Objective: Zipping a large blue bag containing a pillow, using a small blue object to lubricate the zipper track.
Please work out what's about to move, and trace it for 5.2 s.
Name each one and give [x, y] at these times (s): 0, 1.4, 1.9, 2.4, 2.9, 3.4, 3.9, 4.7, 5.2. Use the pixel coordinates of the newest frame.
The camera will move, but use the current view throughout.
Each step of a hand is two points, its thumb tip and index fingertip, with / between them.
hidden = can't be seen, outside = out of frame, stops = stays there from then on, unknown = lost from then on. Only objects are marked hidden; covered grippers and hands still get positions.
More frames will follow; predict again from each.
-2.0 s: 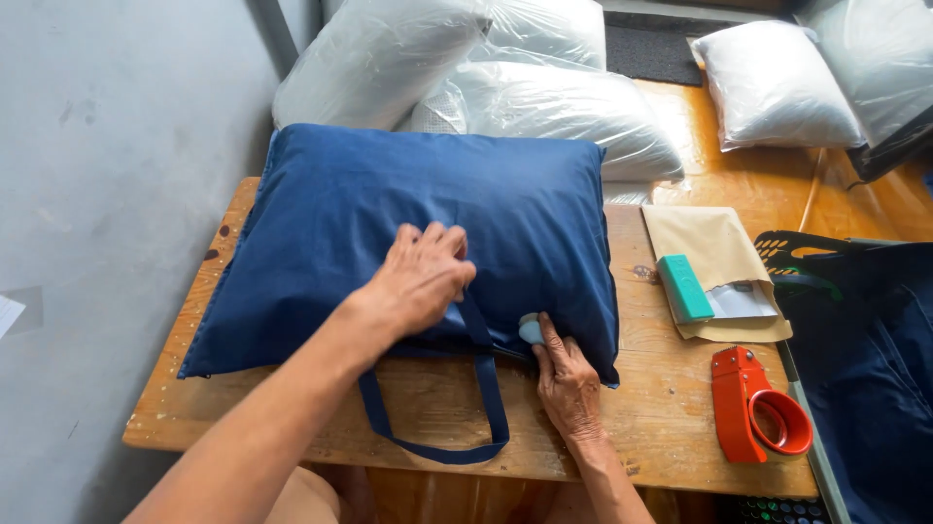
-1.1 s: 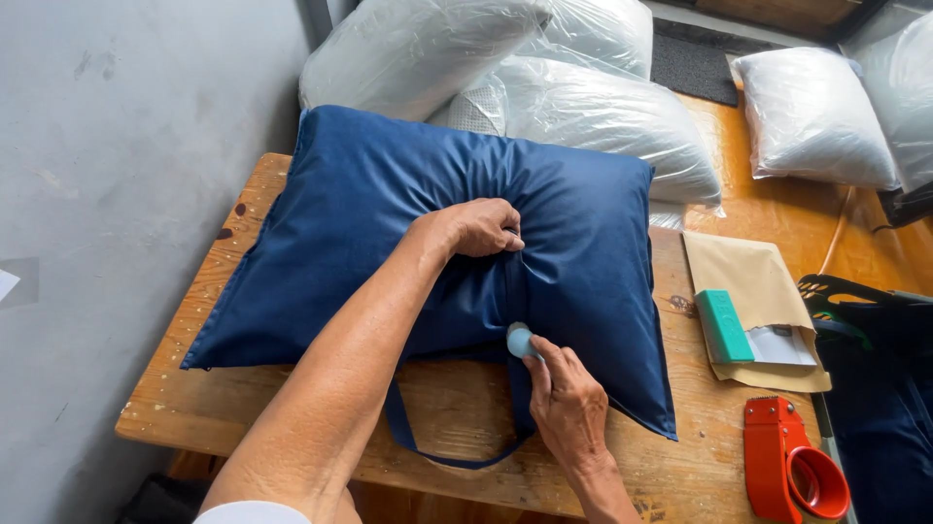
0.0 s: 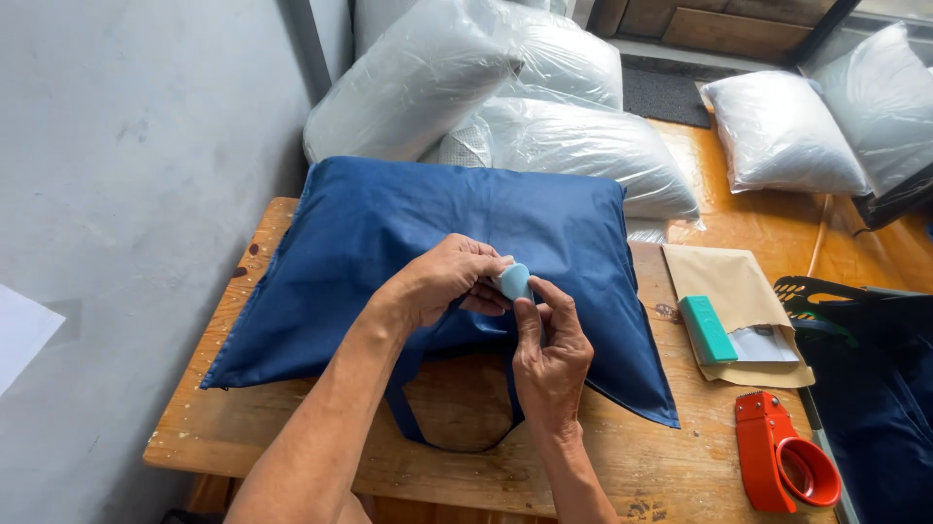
small light blue brush: [515, 282] [584, 324] [576, 304] [521, 335] [578, 226] [551, 233] [488, 277] [441, 300] [430, 288]
left hand: [517, 261]/[513, 282] [555, 307]/[577, 307] [515, 255]/[564, 280] [488, 229]/[551, 258] [570, 225]/[572, 223] [540, 192]/[559, 217] [530, 188]/[557, 228] [542, 246]/[554, 206] [486, 208]/[480, 207]
right hand: [525, 307]/[532, 288] [589, 349]/[590, 324] [577, 336]/[587, 309] [548, 353]/[553, 325] [550, 249]/[581, 239] [567, 245]/[565, 234] [504, 289]/[502, 277] [454, 314]/[451, 301] [446, 306]/[442, 289]

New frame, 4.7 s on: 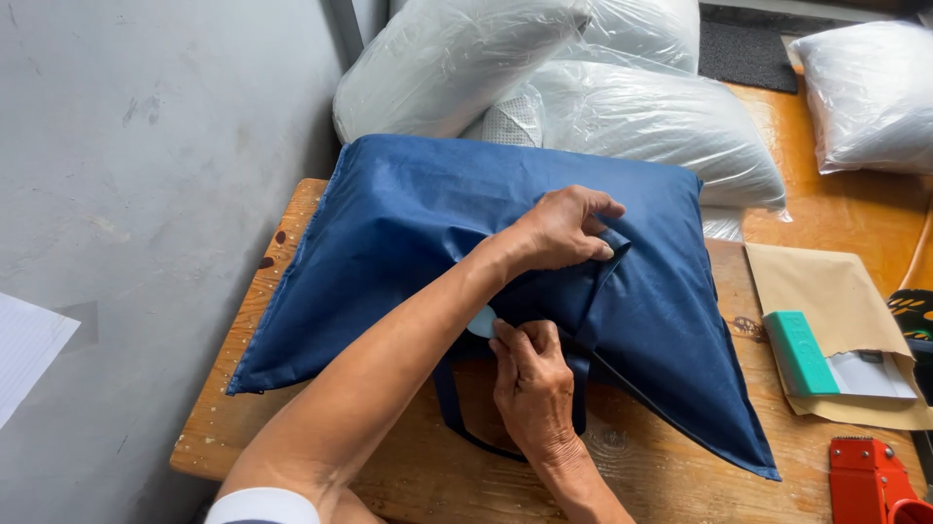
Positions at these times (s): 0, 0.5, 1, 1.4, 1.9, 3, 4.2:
large navy blue bag with pillow inside: [503, 262] [506, 272] [499, 271] [500, 272] [499, 268] [511, 285] [580, 265]
small light blue brush: [483, 323] [471, 307] [425, 330] [428, 346] [540, 345] [710, 422] [596, 477]
left hand: [608, 262]/[623, 210] [540, 212]/[534, 210] [513, 187]/[509, 199] [517, 191]/[495, 207] [521, 204]/[504, 211] [535, 331]/[475, 356] [449, 440]/[440, 437]
right hand: [498, 340]/[494, 325] [489, 329]/[485, 310] [452, 343]/[446, 326] [420, 341]/[406, 327] [560, 378]/[558, 355] [677, 440]/[688, 437] [603, 506]/[605, 469]

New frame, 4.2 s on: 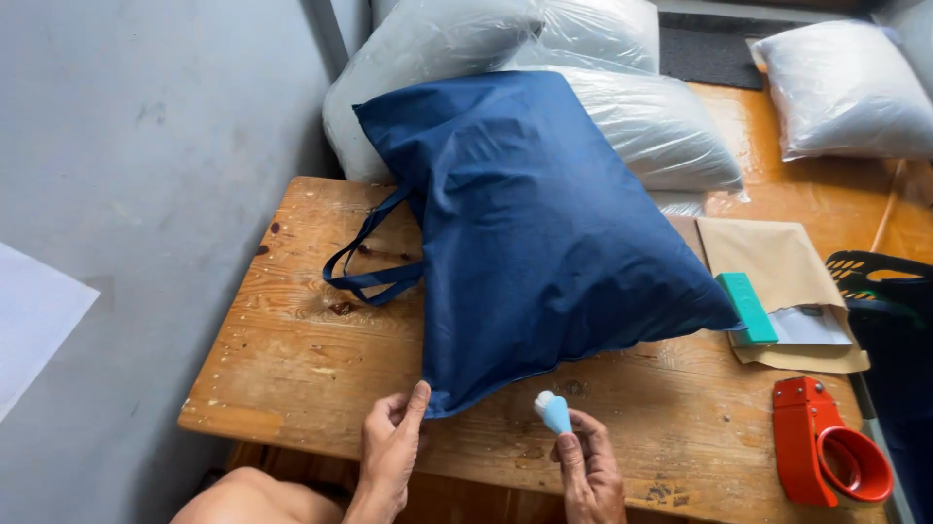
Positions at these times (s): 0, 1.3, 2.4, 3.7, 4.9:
large navy blue bag with pillow inside: [532, 226] [520, 232] [513, 234] [505, 248] [498, 256]
small light blue brush: [554, 413] [500, 402] [451, 425] [519, 395] [562, 399]
left hand: [419, 380]/[415, 384] [440, 409]/[440, 419] [447, 414]/[452, 440] [476, 398]/[492, 405] [479, 403]/[494, 415]
right hand: [558, 436]/[564, 408] [503, 427]/[504, 393] [470, 442]/[463, 409] [523, 417]/[522, 386] [560, 420]/[564, 390]

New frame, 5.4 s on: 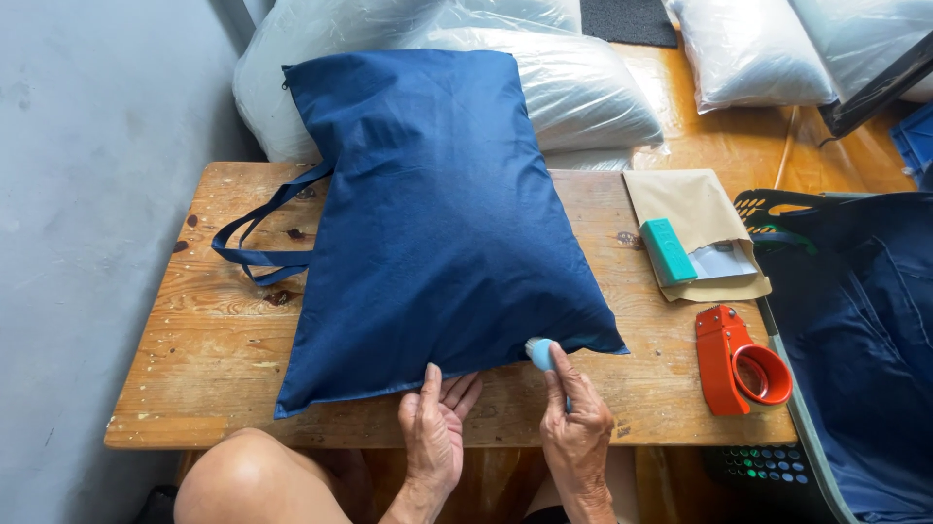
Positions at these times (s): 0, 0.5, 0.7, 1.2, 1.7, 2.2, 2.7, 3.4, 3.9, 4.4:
small light blue brush: [542, 354] [541, 359] [470, 381] [492, 373] [487, 396] [503, 390] [509, 393] [620, 390] [569, 397] [546, 428]
left hand: [431, 366]/[454, 369] [455, 364]/[477, 375] [449, 365]/[461, 388] [477, 364]/[480, 385] [457, 380]/[468, 392] [491, 372]/[500, 392] [484, 375]/[498, 393] [539, 378]/[568, 389] [550, 381]/[564, 396] [538, 380]/[533, 406]
right hand: [545, 377]/[550, 348] [540, 378]/[541, 351] [484, 397]/[483, 365] [503, 391]/[502, 361] [501, 413]/[500, 381] [516, 409]/[518, 378] [521, 413]/[521, 382] [615, 417]/[627, 389] [575, 421]/[579, 391] [565, 440]/[569, 410]

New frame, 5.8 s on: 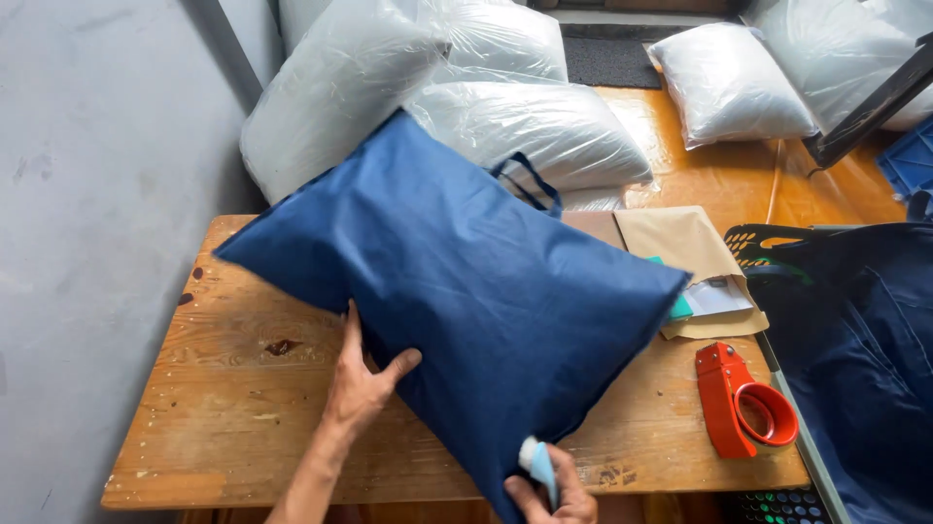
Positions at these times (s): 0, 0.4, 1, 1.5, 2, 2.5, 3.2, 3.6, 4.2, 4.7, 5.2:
large navy blue bag with pillow inside: [459, 284] [497, 253] [494, 264] [493, 267] stops
small light blue brush: [539, 464] [456, 389] [405, 473] [402, 487] [413, 466] [414, 472] [498, 424] [503, 426] [453, 446] [452, 457] [479, 441]
left hand: [417, 349]/[350, 295] [392, 335]/[380, 336] [395, 456]/[392, 460] [395, 455]/[393, 461] [398, 461]/[393, 458] [403, 453]/[397, 465] [423, 440]/[430, 436] [419, 441]/[430, 484] [434, 432]/[450, 446] [432, 437]/[449, 448] [455, 429]/[475, 441]
right hand: [510, 475]/[530, 448] [432, 414]/[448, 384] [424, 489]/[412, 457] [420, 495]/[412, 464] [432, 477]/[425, 448] [433, 481]/[428, 451] [505, 444]/[504, 414] [502, 446]/[501, 418] [467, 462]/[464, 432] [470, 469]/[466, 439] [495, 456]/[493, 427]

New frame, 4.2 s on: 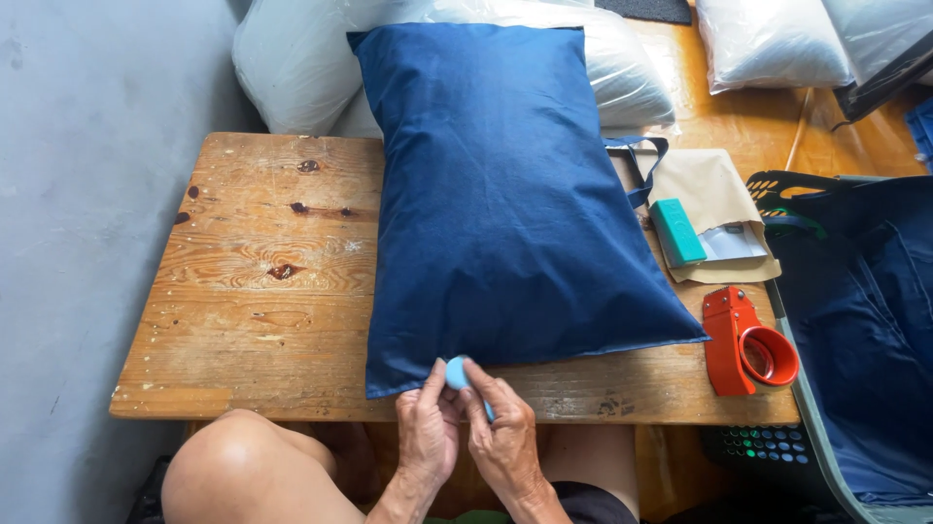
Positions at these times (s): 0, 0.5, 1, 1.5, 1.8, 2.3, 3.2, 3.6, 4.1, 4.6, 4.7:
small light blue brush: [459, 374] [458, 385] [485, 371] [543, 361] [487, 371] [499, 375] [506, 372] [530, 367] [532, 373] [552, 374] [591, 374]
left hand: [440, 361]/[455, 375] [438, 366]/[454, 377] [461, 360]/[481, 371] [449, 363]/[461, 377] [470, 359]/[489, 370] [461, 363]/[471, 379] [474, 359]/[484, 380] [505, 349]/[516, 374] [501, 355]/[514, 381] [525, 356]/[541, 369] [525, 358]/[548, 363]
right hand: [472, 390]/[471, 361] [475, 396]/[473, 369] [501, 386]/[500, 358] [547, 379]/[550, 353] [500, 389]/[500, 360] [513, 390]/[514, 364] [521, 389]/[527, 360] [538, 385]/[544, 357] [546, 391]/[551, 365] [562, 394]/[570, 365] [591, 392]/[600, 367]

